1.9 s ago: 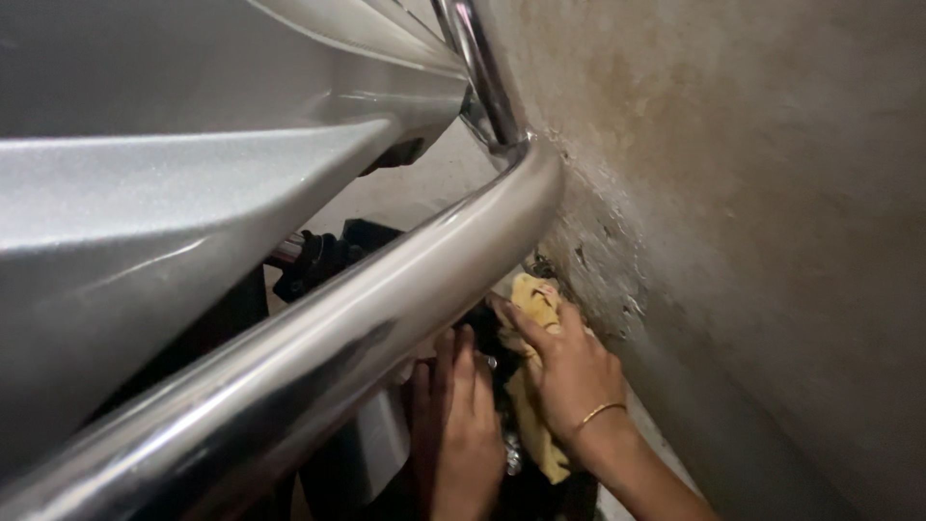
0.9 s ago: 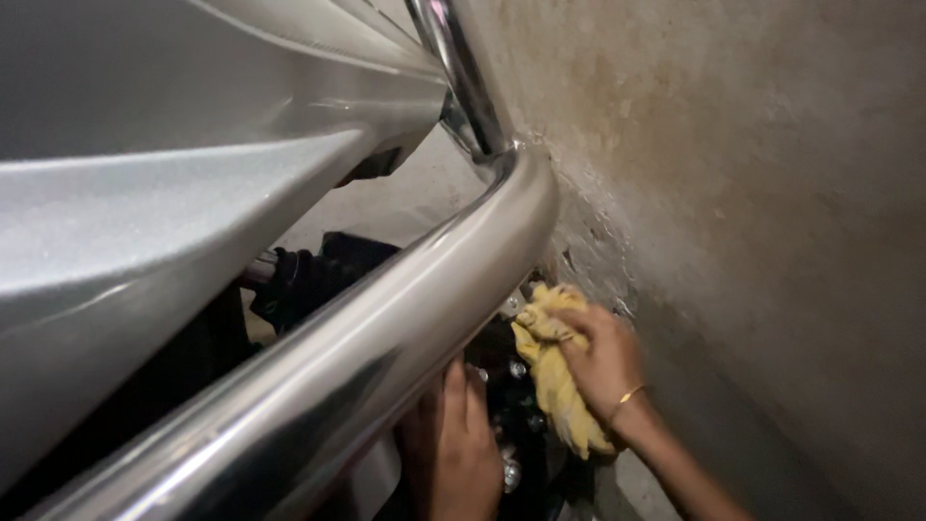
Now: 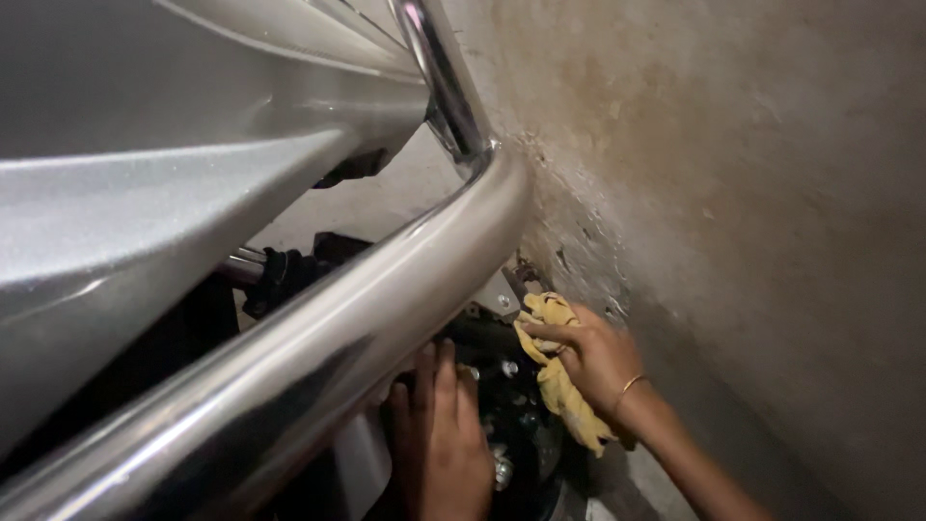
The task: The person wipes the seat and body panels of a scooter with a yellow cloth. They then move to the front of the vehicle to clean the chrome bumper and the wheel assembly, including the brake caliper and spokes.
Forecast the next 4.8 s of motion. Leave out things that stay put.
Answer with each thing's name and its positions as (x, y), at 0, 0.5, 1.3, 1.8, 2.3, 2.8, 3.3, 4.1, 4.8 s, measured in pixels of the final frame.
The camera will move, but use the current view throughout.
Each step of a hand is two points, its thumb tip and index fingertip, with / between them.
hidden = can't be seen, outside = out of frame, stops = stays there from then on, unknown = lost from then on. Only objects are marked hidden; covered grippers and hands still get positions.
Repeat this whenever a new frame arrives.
yellow cloth: (557, 369) (540, 375) (557, 388) (576, 406) (583, 414) (594, 355) (557, 365) (559, 370) (581, 352)
right hand: (567, 347)/(522, 326) (539, 345)/(522, 322) (557, 343)/(544, 325) (577, 370)/(560, 335) (564, 361)/(557, 354) (598, 333)/(587, 307) (539, 338)/(539, 311) (562, 341)/(544, 319) (578, 330)/(579, 289)

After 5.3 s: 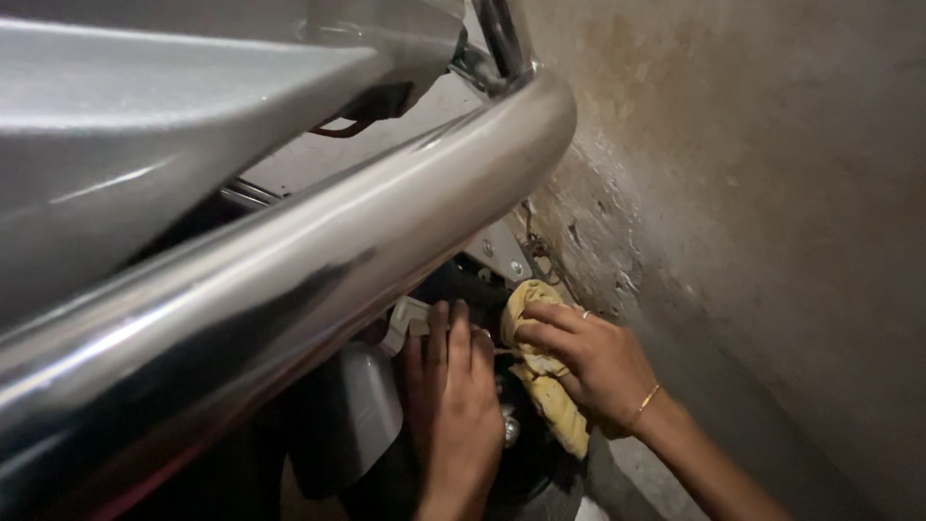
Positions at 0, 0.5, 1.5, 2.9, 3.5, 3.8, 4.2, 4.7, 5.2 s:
yellow cloth: (544, 369) (539, 362) (563, 357) (552, 343) (548, 351) (559, 348) (587, 350) (618, 362) (543, 392)
right hand: (547, 358)/(521, 329) (538, 347)/(529, 311) (554, 310)/(545, 285) (565, 320)/(528, 284) (561, 313)/(531, 282) (565, 306)/(549, 284) (575, 303)/(562, 294) (609, 316)/(592, 296) (557, 389)/(518, 345)

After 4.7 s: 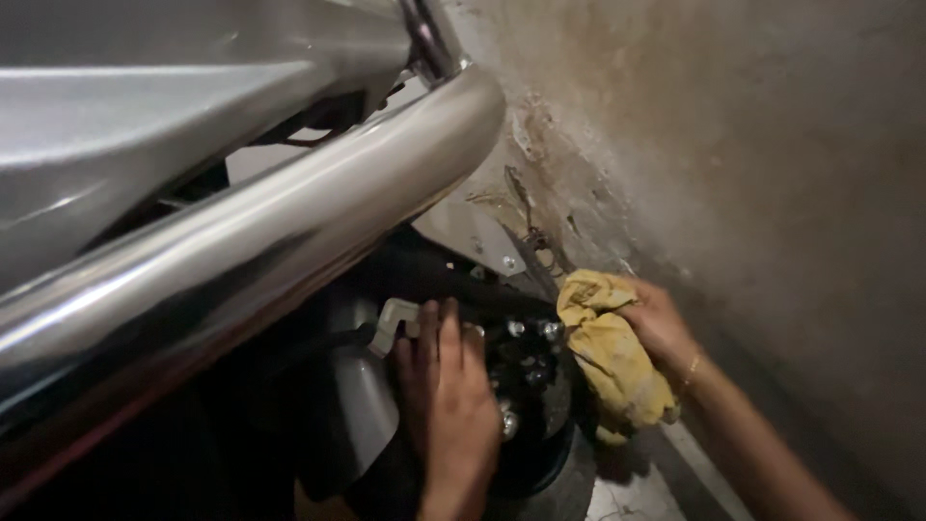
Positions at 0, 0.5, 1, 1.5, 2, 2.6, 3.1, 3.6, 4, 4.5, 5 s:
yellow cloth: (613, 350) (535, 382) (553, 372) (516, 406) (523, 411) (520, 429) (536, 446) (584, 431) (553, 426) (576, 474) (590, 460)
left hand: (478, 366)/(468, 325) (481, 373)/(469, 331) (481, 414)/(467, 380) (471, 414)/(447, 373) (470, 417)/(467, 376) (457, 394)/(435, 349) (464, 407)/(474, 388) (462, 407)/(479, 389) (464, 411)/(468, 391) stops
right hand: (602, 305)/(584, 287) (549, 379)/(508, 338) (559, 360)/(527, 317) (499, 371)/(483, 316) (515, 371)/(498, 340) (531, 422)/(521, 369) (557, 444)/(535, 418) (576, 416)/(561, 380) (547, 398)/(528, 350) (556, 447)/(541, 412) (578, 446)/(550, 405)

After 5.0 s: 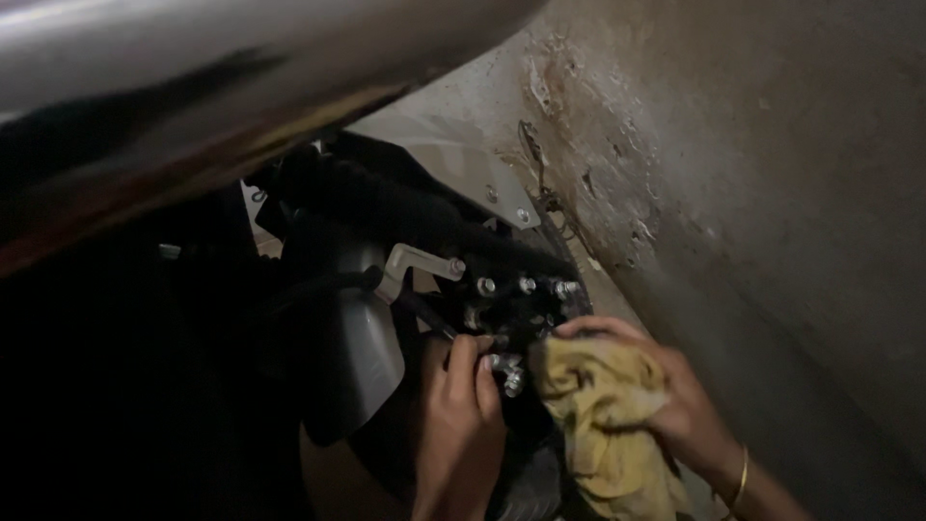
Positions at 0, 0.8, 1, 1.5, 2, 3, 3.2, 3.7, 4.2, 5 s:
yellow cloth: (608, 417) (594, 417) (547, 394) (541, 412) (565, 376) (547, 398) (573, 413) (588, 314) (626, 315) (666, 286)
left hand: (481, 359)/(489, 348) (483, 366)/(491, 348) (490, 370)/(498, 360) (475, 365)/(488, 364) (475, 364)/(490, 352) (503, 351)/(501, 309) (495, 361)/(502, 318) (513, 362)/(511, 302) (626, 346)/(620, 288) (566, 206)/(562, 202)
right hand: (596, 402)/(568, 361) (585, 401)/(576, 337) (549, 376)/(538, 330) (543, 434)/(538, 383) (555, 387)/(548, 338) (549, 400)/(542, 338) (562, 419)/(557, 357) (591, 332)/(577, 286) (587, 277)/(575, 259) (603, 258)/(589, 234)

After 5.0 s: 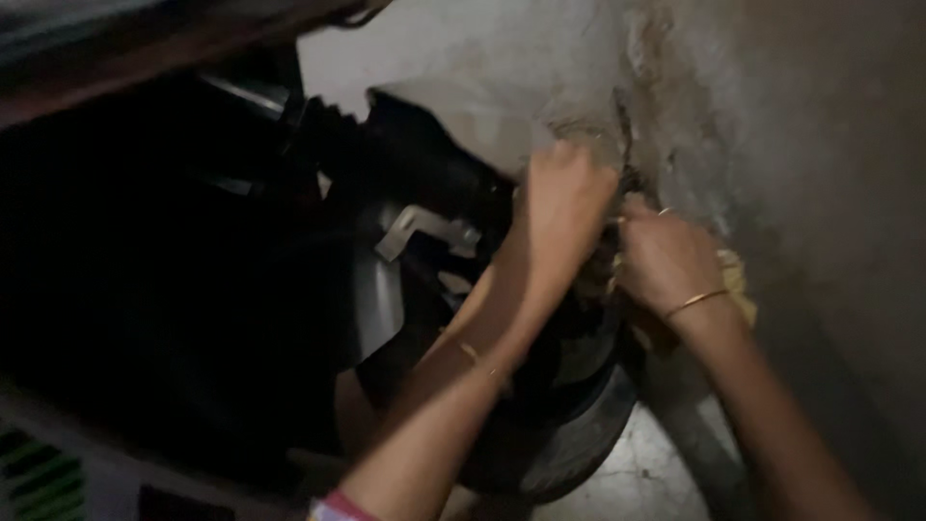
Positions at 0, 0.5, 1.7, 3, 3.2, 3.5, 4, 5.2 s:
yellow cloth: (694, 297) (649, 281) (618, 330) (592, 315) (588, 325) (602, 423) (607, 313) (611, 242)
left hand: (590, 194)/(587, 189) (541, 222)/(562, 199) (597, 367)/(585, 328) (592, 356)/(589, 350) (594, 353)/(591, 351) (600, 348)/(596, 341) (586, 314)/(575, 316) (586, 325)/(578, 323)
right hand: (628, 255)/(619, 227) (664, 274)/(645, 242) (606, 329)/(607, 299) (588, 340)/(587, 312) (572, 376)/(582, 341) (587, 378)/(595, 350) (603, 301)/(609, 266) (633, 239)/(605, 206)

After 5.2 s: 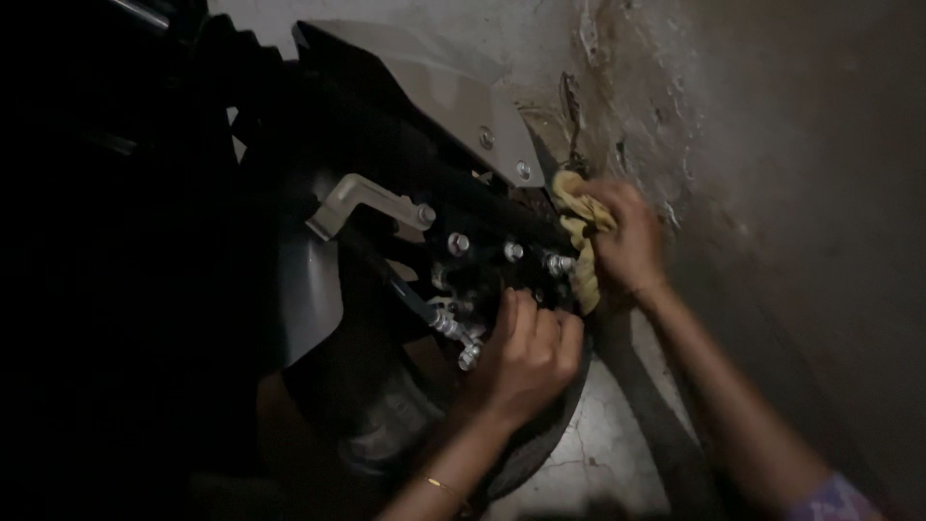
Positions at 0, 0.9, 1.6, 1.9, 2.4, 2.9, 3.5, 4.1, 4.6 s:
yellow cloth: (582, 232) (580, 342) (602, 407) (549, 333) (417, 347) (427, 353) (375, 343) (473, 377) (467, 291)
left hand: (557, 321)/(548, 318) (556, 316)/(550, 309) (567, 352)/(561, 343) (413, 278)/(412, 229) (344, 289)/(352, 258) (320, 288)/(332, 269) (289, 288)/(287, 277) (277, 307)/(269, 278) (378, 297)/(398, 281)
right hand: (604, 229)/(578, 191) (569, 302)/(579, 280) (592, 361)/(599, 319) (552, 318)/(543, 239) (380, 368)/(362, 301) (433, 374)/(405, 329) (396, 343)/(344, 265) (488, 381)/(428, 356) (492, 289)/(454, 249)

